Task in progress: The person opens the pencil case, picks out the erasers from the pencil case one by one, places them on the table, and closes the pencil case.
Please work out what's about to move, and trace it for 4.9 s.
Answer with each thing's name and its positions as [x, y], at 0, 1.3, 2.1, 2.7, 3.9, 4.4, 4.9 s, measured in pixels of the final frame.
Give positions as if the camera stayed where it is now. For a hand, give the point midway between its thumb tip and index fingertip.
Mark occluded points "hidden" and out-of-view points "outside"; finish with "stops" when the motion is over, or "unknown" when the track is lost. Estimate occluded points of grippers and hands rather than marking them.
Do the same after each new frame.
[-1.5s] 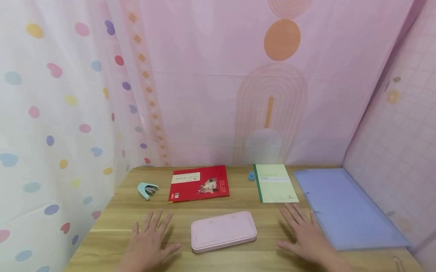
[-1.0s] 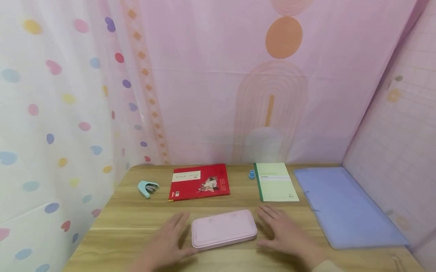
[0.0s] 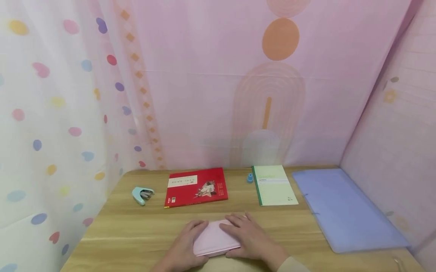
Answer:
pink pencil case: [219, 236] [221, 233] [222, 227] [222, 226] [204, 225] stops
long white eraser: hidden [224, 213] [224, 213] [224, 213] [224, 213] [224, 213] [213, 214]
left hand: [202, 237] [190, 228] [194, 232] [198, 238] [183, 236] [176, 235] [176, 234]
right hand: [211, 238] [229, 210] [234, 190] [230, 233] [211, 230] [219, 230] [214, 222]

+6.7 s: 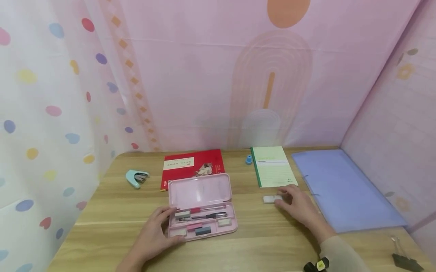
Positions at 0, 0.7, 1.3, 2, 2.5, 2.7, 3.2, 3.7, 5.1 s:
small white eraser: [224, 222] [222, 222] [222, 224] [223, 224] [222, 225] [221, 223] [241, 213] [269, 222] [269, 206]
right hand: [263, 196] [215, 223] [213, 224] [215, 225] [213, 226] [212, 224] [230, 213] [259, 220] [258, 207]

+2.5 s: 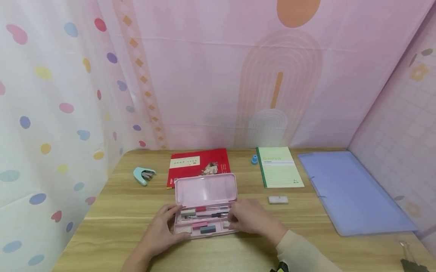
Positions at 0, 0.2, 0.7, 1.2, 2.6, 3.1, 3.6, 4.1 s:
small white eraser: [227, 224] [226, 222] [246, 213] [274, 223] [274, 207] stops
blue-gray eraser: [208, 230] [208, 230] [208, 230] [208, 230] [208, 230] [208, 230] [206, 230] [275, 222]
right hand: [218, 225] [217, 223] [235, 213] [264, 220] [263, 207] [239, 214] [200, 229] [263, 219]

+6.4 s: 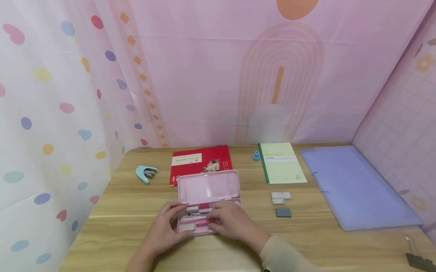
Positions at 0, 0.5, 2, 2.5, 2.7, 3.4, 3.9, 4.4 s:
pink eraser: [202, 223] [205, 224] [282, 222] stops
gray-white eraser: [192, 209] [192, 209] [192, 209] [192, 209] [191, 209] [210, 207] [279, 229] [285, 235]
left hand: [183, 217] [182, 225] stops
right hand: [197, 222] [200, 220] [269, 221] [198, 212] [188, 209] [203, 208] [268, 225] [276, 234]

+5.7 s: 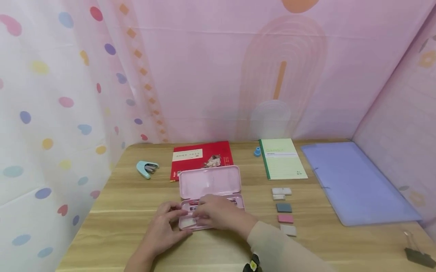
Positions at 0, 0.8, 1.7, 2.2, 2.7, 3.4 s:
cream eraser: [188, 222] [190, 222] [275, 226] [296, 243] [296, 243] hidden
left hand: [182, 220] [181, 221] [183, 220] [182, 219] [175, 197] [172, 181]
right hand: [185, 219] [186, 221] [266, 223] [286, 241] [255, 203] [228, 181]

